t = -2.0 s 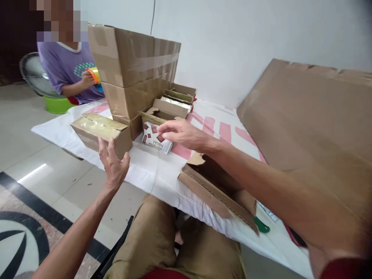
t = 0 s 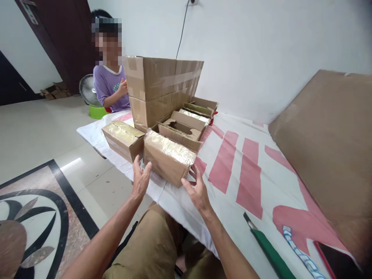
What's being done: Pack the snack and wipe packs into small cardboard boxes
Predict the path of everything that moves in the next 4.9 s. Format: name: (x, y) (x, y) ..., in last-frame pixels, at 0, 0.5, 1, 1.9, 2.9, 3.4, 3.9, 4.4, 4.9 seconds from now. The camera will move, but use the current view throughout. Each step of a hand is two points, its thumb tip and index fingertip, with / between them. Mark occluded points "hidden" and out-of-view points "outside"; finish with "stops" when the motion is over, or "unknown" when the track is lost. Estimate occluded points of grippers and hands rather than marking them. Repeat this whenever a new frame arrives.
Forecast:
open cardboard box with yellow-taped flaps: (170, 155) (167, 155) (164, 154) (164, 154) (164, 157) (161, 155) (158, 152) stops
cardboard box with shiny yellow-taped top: (123, 139) (123, 139) (123, 139) (123, 206) (226, 209) (225, 209) (219, 206) (212, 206) (222, 209)
green utility knife: (269, 250) (269, 250) (269, 250) (269, 250) (269, 250) (269, 250) (269, 250) (270, 253) outside
left hand: (149, 160)/(140, 153) (156, 169)/(154, 158) (103, 127)/(94, 123) (84, 204)/(86, 202) (177, 178)/(154, 162) unknown
right hand: (183, 176)/(192, 161) (179, 183)/(183, 176) (130, 175)/(135, 157) (150, 264)/(158, 225) (240, 244)/(249, 233) (235, 242)/(240, 235) (225, 240)/(230, 232) (266, 257)/(265, 242) outside/(331, 266)

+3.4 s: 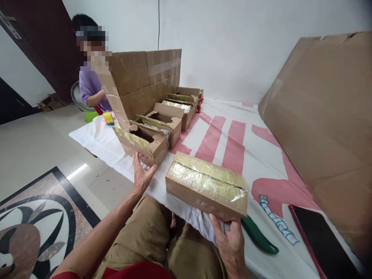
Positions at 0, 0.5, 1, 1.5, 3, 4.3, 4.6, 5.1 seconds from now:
cardboard box with shiny yellow-taped top: (206, 187) (196, 183) (185, 182) (191, 182) (195, 183) stops
green utility knife: (257, 235) (257, 235) (241, 216) (293, 225) (257, 217) (246, 218) stops
right hand: (212, 212)/(220, 207) (202, 212)/(210, 205) (242, 222)/(243, 211) (290, 227)/(284, 216) (262, 220)/(258, 212) (291, 183)/(293, 177) (238, 210)/(242, 201) (202, 211)/(209, 207)

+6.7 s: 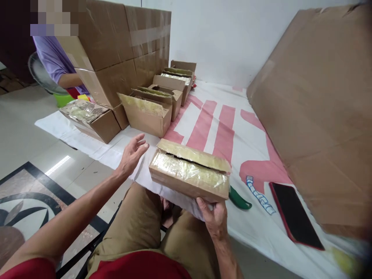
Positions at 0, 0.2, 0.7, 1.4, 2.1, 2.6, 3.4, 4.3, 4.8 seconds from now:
cardboard box with shiny yellow-taped top: (190, 170) (190, 172) (188, 176) (186, 176) (189, 175) (189, 172) (191, 169) (193, 158) (193, 158)
light blue wet wipes pack with white lid: hidden hidden (185, 170) (185, 170) (185, 170) (183, 169) (190, 149) (145, 153) hidden
left hand: (148, 143)/(145, 134) (154, 166)/(154, 156) (133, 165)/(149, 166) (157, 184)/(174, 182) (159, 181)/(158, 162) (162, 180)/(161, 173) (162, 170)/(161, 156) (125, 140)/(131, 142) unknown
right hand: (199, 196)/(204, 187) (222, 197)/(228, 179) (224, 202)/(220, 195) (189, 188)/(183, 174) (192, 163)/(183, 155) (185, 177)/(180, 161) (197, 145)/(202, 133) (175, 187)/(194, 115) unknown

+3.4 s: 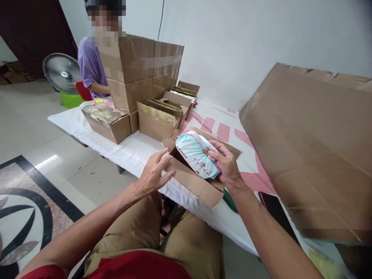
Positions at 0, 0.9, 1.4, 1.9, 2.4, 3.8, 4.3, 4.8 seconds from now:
cardboard box with shiny yellow-taped top: (196, 172) (199, 162) stops
light blue wet wipes pack with white lid: (198, 154) (177, 149) (165, 50) (133, 149) (147, 137) (158, 129) (160, 126) (160, 126)
left hand: (171, 170)/(172, 159) (158, 139)/(157, 142) (81, 16)/(123, 24) (123, 147)/(122, 147) (136, 152)/(133, 143) (161, 137)/(157, 138) (159, 143)/(159, 141) (170, 168)/(170, 147)
right hand: (204, 151)/(207, 143) (201, 173)/(212, 128) (184, 82)/(226, 2) (142, 157)/(149, 144) (156, 152)/(160, 144) unknown

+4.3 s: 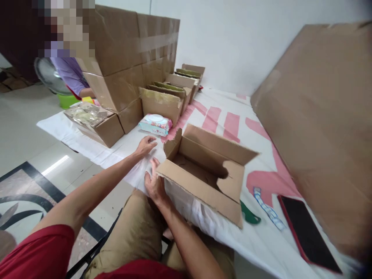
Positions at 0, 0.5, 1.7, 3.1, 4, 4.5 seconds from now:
cardboard box with shiny yellow-taped top: (203, 169) (205, 170) (142, 132) (144, 127) stops
cardboard box with torn corrugated top: (94, 123) (94, 123) (94, 123) (97, 123) (193, 182) (191, 181)
left hand: (157, 143)/(156, 141) (165, 178)/(166, 150) (138, 145)/(129, 136) (72, 107)/(71, 115) (146, 172)/(155, 166) unknown

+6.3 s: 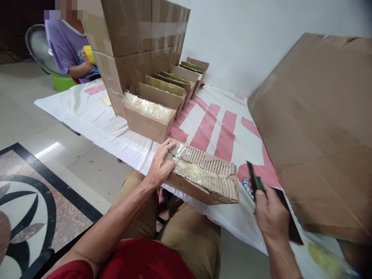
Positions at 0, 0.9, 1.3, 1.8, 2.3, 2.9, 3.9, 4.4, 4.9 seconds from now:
cardboard box with torn corrugated top: (201, 174) (193, 173) (193, 174) (196, 173) (199, 173) (198, 173) (196, 173) (198, 173) (202, 177)
green utility knife: (256, 182) (193, 160) (190, 160) (202, 163) (236, 179) (303, 196) (269, 208) (245, 216) (245, 216)
left hand: (171, 164)/(176, 145) (171, 165)/(174, 143) (170, 166)/(173, 144) (169, 165)/(172, 143) (169, 165)/(171, 143) (170, 165)/(172, 143) (170, 168)/(164, 151) (170, 168)/(164, 150) (177, 161)/(172, 148)
right hand: (258, 188)/(253, 181) (200, 164)/(197, 165) (200, 166)/(198, 166) (213, 169)/(210, 170) (244, 182)/(239, 182) (295, 198)/(282, 188) (225, 186)/(225, 184) (237, 187)/(239, 190) (238, 188)/(242, 176)

